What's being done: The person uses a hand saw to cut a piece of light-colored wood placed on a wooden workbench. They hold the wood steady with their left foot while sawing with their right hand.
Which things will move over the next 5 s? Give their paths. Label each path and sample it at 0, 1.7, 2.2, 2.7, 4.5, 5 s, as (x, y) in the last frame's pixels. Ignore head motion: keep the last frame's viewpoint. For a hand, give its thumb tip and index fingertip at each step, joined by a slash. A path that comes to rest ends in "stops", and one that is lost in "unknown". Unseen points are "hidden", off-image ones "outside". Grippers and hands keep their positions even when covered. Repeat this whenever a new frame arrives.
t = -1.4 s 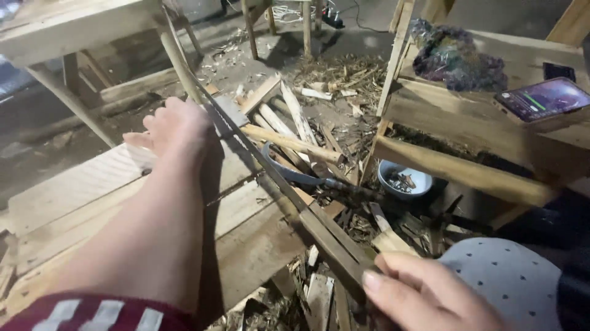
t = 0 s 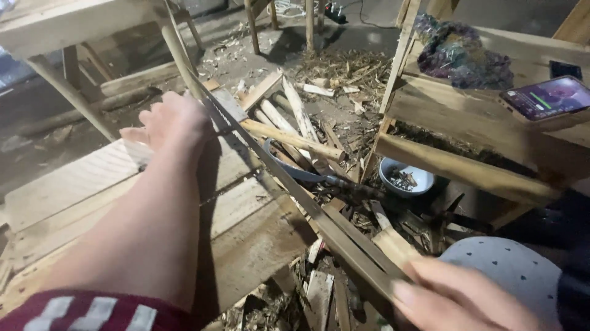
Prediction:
hand saw with wooden handle: (318, 216) hidden (324, 208) (332, 205) (309, 206) (296, 195)
left hand: (179, 110)/(179, 109) (187, 102)/(188, 109) (179, 108)/(188, 109) (180, 108)/(190, 110) (183, 97)/(184, 110) (177, 106)/(187, 111)

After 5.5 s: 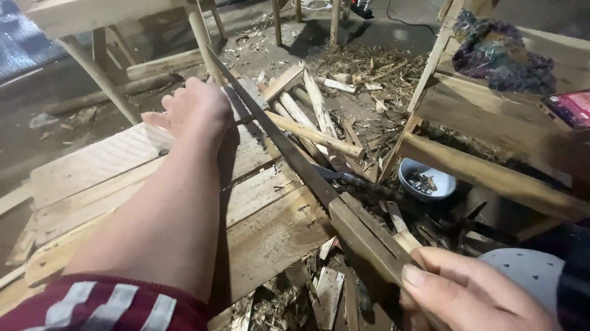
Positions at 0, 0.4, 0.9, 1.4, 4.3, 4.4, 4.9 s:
hand saw with wooden handle: (334, 202) (327, 194) (350, 219) (359, 205) (323, 190) (324, 190) (337, 185)
left hand: (202, 93)/(202, 93) (208, 85)/(212, 93) (197, 95)/(198, 93) (202, 97)/(203, 92) (218, 69)/(208, 98) stops
right hand: (346, 250)/(333, 281) (336, 231)/(326, 272) (367, 251)/(361, 298) (405, 248)/(401, 298) (521, 148)/(515, 144) (467, 194)/(449, 186) (400, 285)/(407, 252)

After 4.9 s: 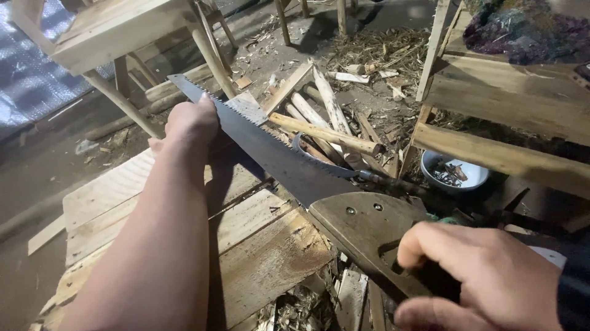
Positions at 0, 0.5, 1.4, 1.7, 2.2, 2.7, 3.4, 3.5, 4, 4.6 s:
hand saw with wooden handle: (326, 198) (321, 189) (362, 142) (366, 137) (377, 135) (367, 141) (392, 108) (389, 102) (418, 96) (381, 141)
slatted wooden workbench: (200, 228) (200, 228) (194, 226) (195, 225) (191, 224) (190, 224) (187, 225) (187, 225) (187, 226) (192, 231)
left hand: (200, 94)/(197, 119) (198, 71)/(219, 111) (272, 109)/(250, 115) (270, 98)/(239, 96) (265, 99)/(243, 101) (271, 93)/(235, 109) (254, 95)/(240, 124) (253, 96)/(236, 122) (254, 97)/(236, 118) (222, 108)/(214, 114)
right hand: (397, 306)/(409, 266) (386, 285)/(400, 290) (434, 231)/(410, 219) (438, 226)/(415, 211) (448, 224)/(422, 210) (440, 230)/(416, 212) (477, 248)/(438, 234) (486, 245)/(432, 237) (462, 203)/(432, 236) (494, 273)/(431, 254)

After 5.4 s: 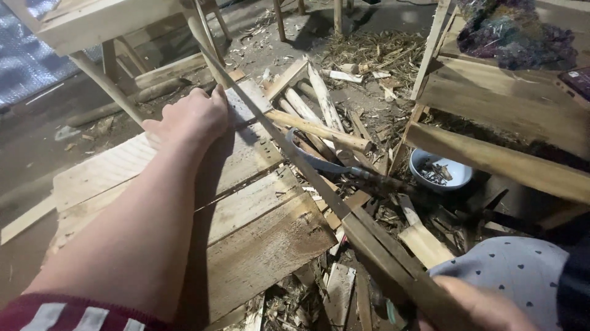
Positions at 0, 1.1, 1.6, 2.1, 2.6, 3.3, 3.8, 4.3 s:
hand saw with wooden handle: (348, 219) (335, 200) (306, 161) (290, 151) (267, 136) (214, 108) (230, 128) (243, 133)
left hand: (215, 85)/(209, 112) (211, 80)/(200, 103) (211, 81)/(199, 106) (203, 82)/(197, 111) (204, 80)/(199, 104) (195, 87)/(190, 105) (198, 79)/(194, 108) (190, 81)/(187, 103)
right hand: (432, 328)/(407, 297) (424, 328)/(403, 322) (442, 313)/outside (390, 230)/(381, 243) (361, 199)/(370, 234) (264, 123)/(260, 149) (298, 157)/(291, 195) (291, 149)/(282, 175)

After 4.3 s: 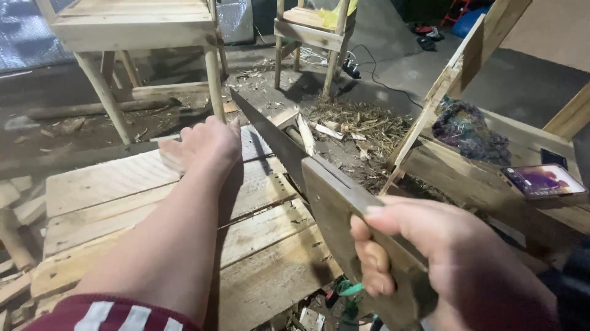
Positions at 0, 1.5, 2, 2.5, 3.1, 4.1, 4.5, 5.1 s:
hand saw with wooden handle: (308, 173) (319, 191) (304, 172) (286, 155) (318, 189) (302, 177) (301, 170) (317, 195)
left hand: (235, 115)/(220, 131) (234, 122)/(225, 135) (238, 117)/(227, 139) (215, 131)/(229, 147) (228, 121)/(225, 137) (230, 125)/(226, 138) (238, 119)/(227, 135) (232, 124)/(227, 135)
right hand: (346, 193)/(338, 213) (396, 295)/(378, 255) (327, 196)/(323, 215) (323, 185)/(320, 204) (356, 219)/(349, 250) (351, 220)/(338, 243) (344, 209)/(335, 233) (365, 230)/(345, 244)

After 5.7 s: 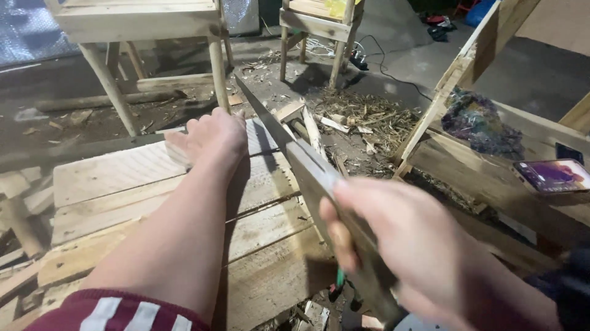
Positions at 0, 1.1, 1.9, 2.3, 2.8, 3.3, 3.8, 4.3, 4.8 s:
hand saw with wooden handle: (293, 154) (304, 169) (310, 178) (292, 166) (292, 168) (296, 167) (293, 169) (301, 169) (299, 164)
left hand: (236, 111)/(229, 126) (222, 122)/(230, 128) (242, 110)/(230, 127) (225, 118)/(227, 125) (220, 125)/(227, 128) (223, 125)/(226, 128) (245, 109)/(236, 121) (225, 118)/(237, 126) (250, 112)/(237, 136)
right hand: (335, 184)/(323, 219) (329, 181)/(320, 215) (341, 192)/(330, 224) (337, 206)/(319, 240) (336, 210)/(320, 237) (327, 214)/(316, 221) (303, 232)/(296, 210) (347, 253)/(332, 226) (354, 223)/(367, 183)

